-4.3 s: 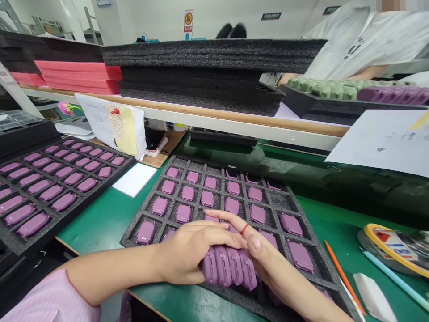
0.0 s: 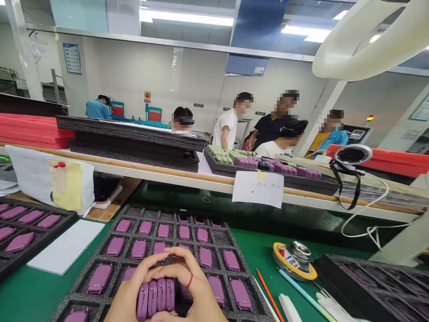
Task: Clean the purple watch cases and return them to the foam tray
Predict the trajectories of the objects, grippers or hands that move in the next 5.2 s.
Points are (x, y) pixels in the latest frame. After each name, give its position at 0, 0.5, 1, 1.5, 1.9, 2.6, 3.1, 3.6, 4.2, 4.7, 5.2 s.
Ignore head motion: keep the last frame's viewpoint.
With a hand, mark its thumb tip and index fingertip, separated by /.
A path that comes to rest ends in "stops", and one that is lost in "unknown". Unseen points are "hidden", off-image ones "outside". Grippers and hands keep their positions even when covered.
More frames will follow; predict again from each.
stack of purple watch cases: (156, 297) (157, 300) (158, 303) (159, 306) (157, 306) (162, 295) (155, 302) (156, 298) (156, 284) (163, 302) (168, 308)
folded white cloth: (290, 309) (290, 309) (290, 309) (290, 309) (290, 309) (290, 309) (290, 309) (290, 309) (290, 309) (293, 303) (199, 318)
left hand: (168, 308)/(165, 255) outside/(167, 255) outside/(168, 255) outside/(168, 251) outside/(172, 252) outside/(174, 258) outside/(169, 272) outside/(174, 278) (177, 296)/(167, 264) (179, 319)/(177, 281) outside/(181, 294)
right hand: outside/(150, 273) (150, 319)/(153, 278) (151, 319)/(155, 280) (156, 311)/(153, 284) (157, 313)/(156, 286) (174, 295)/(171, 271) (168, 311)/(164, 282) (178, 297)/(172, 302) (183, 294)/(180, 281) (283, 294)/(282, 297) (192, 315)/(185, 315)

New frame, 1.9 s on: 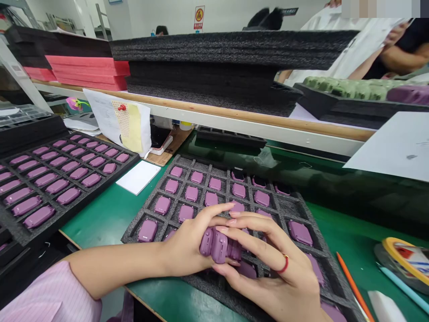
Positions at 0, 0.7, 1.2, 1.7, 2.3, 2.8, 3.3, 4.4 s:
stack of purple watch cases: (219, 245) (223, 238) (218, 242) (219, 239) (215, 226) (218, 240) (223, 246) (222, 243)
folded white cloth: (385, 308) (385, 308) (385, 308) (385, 308) (385, 308) (407, 306) (273, 275) (258, 261)
left hand: (239, 269)/(234, 204) (240, 268)/(236, 210) (240, 274)/(232, 222) (239, 272)/(238, 229) (238, 243)/(224, 213) (234, 258)/(232, 229) (234, 268)/(238, 242) (236, 267)/(235, 241)
right hand: (220, 251)/(223, 232) (237, 243)/(238, 223) (233, 255)/(233, 231) (244, 247)/(242, 252) (247, 245)/(244, 233) (386, 290)/(378, 289) (258, 266)/(252, 265) (250, 253)/(245, 254)

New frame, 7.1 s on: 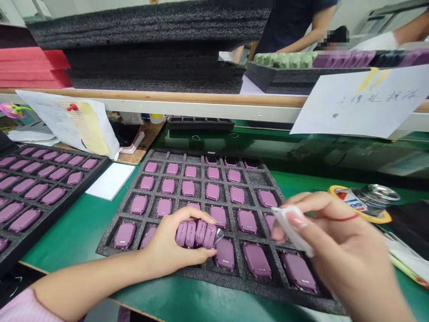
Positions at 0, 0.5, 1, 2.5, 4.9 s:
stack of purple watch cases: (197, 234) (198, 237) (198, 239) (198, 251) (197, 238)
folded white cloth: (293, 228) hidden hidden (379, 256) (379, 256)
yellow and white toothbrush: (319, 255) (319, 255) (308, 219) hidden (324, 249)
left hand: (215, 253)/(212, 225) (213, 254)/(213, 229) (216, 260)/(213, 230) (218, 272)/(215, 241) (213, 256)/(211, 230)
right hand: (279, 211)/(284, 216) (339, 230)/(340, 238) (312, 228)/(300, 227) unknown

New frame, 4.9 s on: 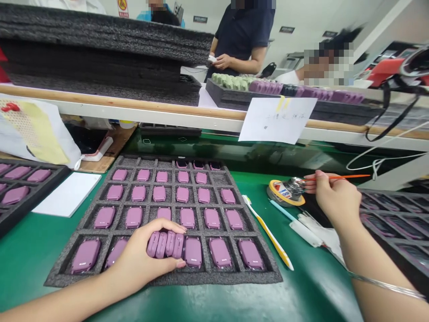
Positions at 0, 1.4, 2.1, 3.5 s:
left hand: (182, 259)/(179, 234) (189, 266)/(181, 237) stops

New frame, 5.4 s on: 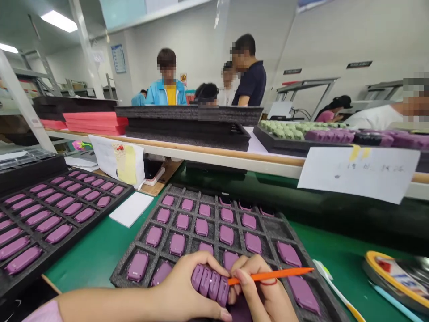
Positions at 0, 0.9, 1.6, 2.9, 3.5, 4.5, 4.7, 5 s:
stack of purple watch cases: (210, 284) (212, 284) (212, 284) (214, 290) (214, 292) (213, 283) stops
orange plastic pry stick: (271, 276) (288, 290) (288, 289) (275, 278) (278, 277) (298, 304) (299, 308) (294, 295)
left hand: outside/(220, 279) outside/(225, 280) outside/(225, 280) outside/(226, 286) outside/(228, 290) outside/(226, 280) stops
right hand: (241, 276)/(235, 295) (245, 277)/(241, 286) (242, 275)/(241, 285) (242, 275)/(241, 291) (246, 275)/(245, 291) (241, 282)/(242, 290) stops

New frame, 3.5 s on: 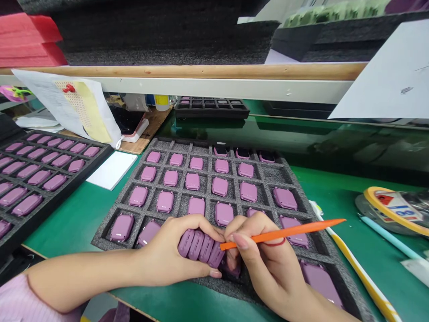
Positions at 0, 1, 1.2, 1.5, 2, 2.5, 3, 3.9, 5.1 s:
orange plastic pry stick: (283, 233) (308, 265) (307, 267) (304, 255) (309, 282) (242, 289) (241, 283) (241, 289) (267, 289)
left hand: (226, 280)/(217, 244) (228, 280)/(215, 237) (228, 277)/(215, 233) (229, 279)/(215, 236) (224, 266)/(212, 234) (217, 261)/(212, 235) (217, 261)/(212, 234) (218, 260)/(213, 236) (222, 262)/(216, 240)
right hand: (239, 233)/(237, 250) (233, 241)/(233, 252) (228, 239)/(230, 249) (232, 235)/(233, 249) (232, 246)/(233, 256) (221, 258)/(216, 265) (223, 258)/(219, 266) (224, 258)/(219, 265) (232, 259)/(234, 275)

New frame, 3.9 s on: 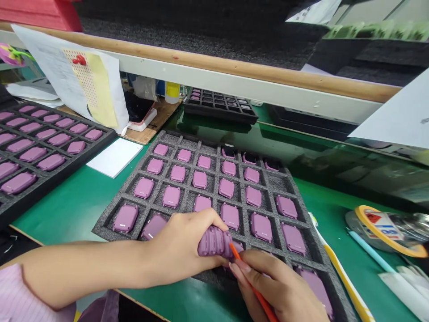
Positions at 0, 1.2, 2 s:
orange plastic pry stick: (256, 290) (280, 292) (360, 281)
left hand: (226, 259)/(223, 235) (230, 262)/(224, 239) (230, 269)/(223, 238)
right hand: (239, 259)/(231, 264) (243, 259)/(247, 276) (285, 237)/(284, 253)

